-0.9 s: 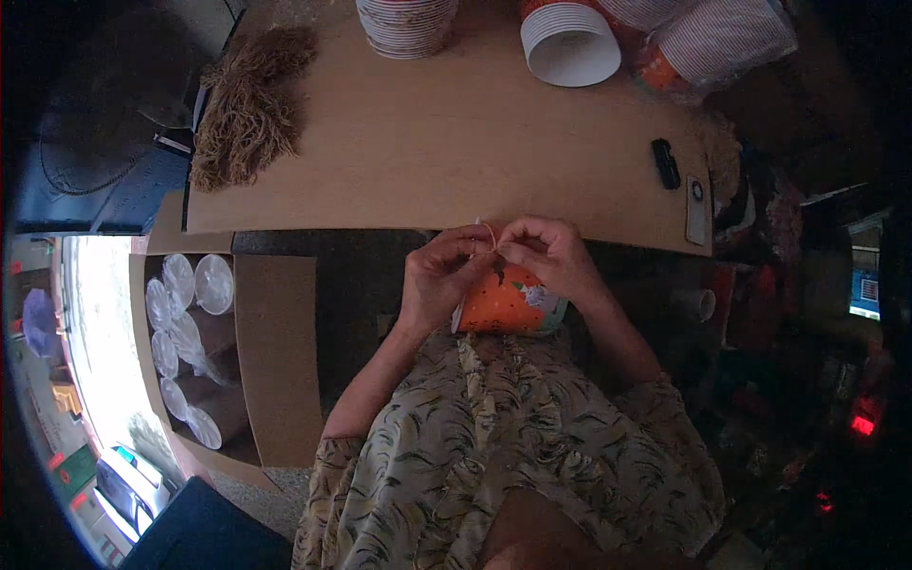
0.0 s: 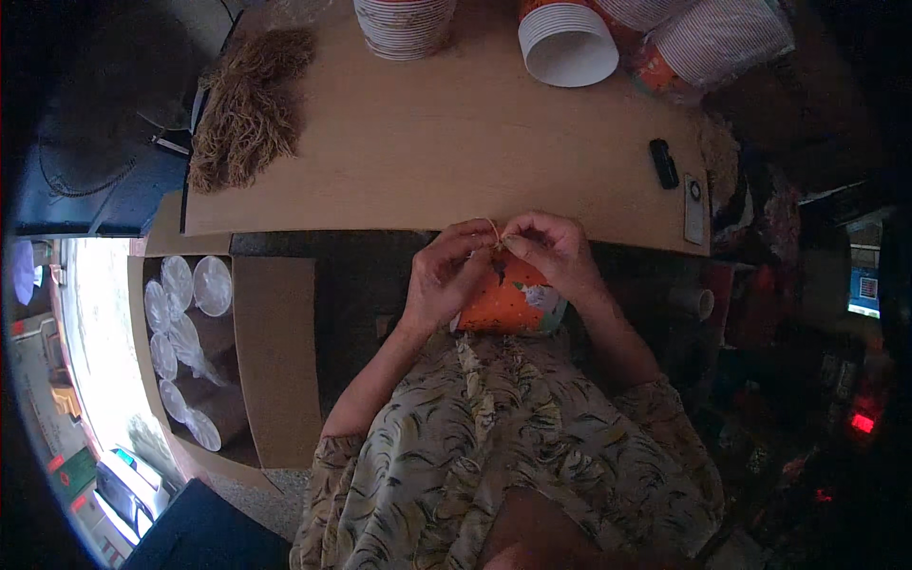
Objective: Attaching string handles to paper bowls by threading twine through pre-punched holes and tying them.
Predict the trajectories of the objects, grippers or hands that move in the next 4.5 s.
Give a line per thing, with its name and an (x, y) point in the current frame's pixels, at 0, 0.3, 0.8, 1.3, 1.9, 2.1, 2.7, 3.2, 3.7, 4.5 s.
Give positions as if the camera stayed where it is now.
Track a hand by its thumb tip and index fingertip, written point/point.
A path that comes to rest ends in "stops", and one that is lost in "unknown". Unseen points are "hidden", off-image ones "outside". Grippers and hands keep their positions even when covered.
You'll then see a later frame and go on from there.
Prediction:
orange printed paper bowl: (507, 296) (509, 297) (510, 297) (510, 298) (492, 306) (478, 315) (420, 232) (492, 229) (462, 145) (478, 96)
short piece of twine: (496, 235) (498, 233) (500, 237) (503, 231) hidden hidden hidden hidden (511, 134) (515, 48)
left hand: (487, 253)/(494, 242) (490, 252)/(498, 244) (485, 255)/(499, 241) (489, 253)/(499, 245) (467, 252)/(480, 249) (469, 267)/(478, 261) (428, 253)/(432, 236) (436, 189)/(439, 180) (399, 189)/(401, 183) (439, 181)/(453, 156)
right hand: (512, 241)/(506, 236) (511, 237)/(508, 233) (509, 230)/(506, 227) (515, 220)/(508, 218) (484, 247)/(474, 230) (487, 258)/(483, 244) (505, 215)/(510, 193) (530, 148)/(531, 140) (518, 179)/(514, 169) (513, 136)/(496, 101)

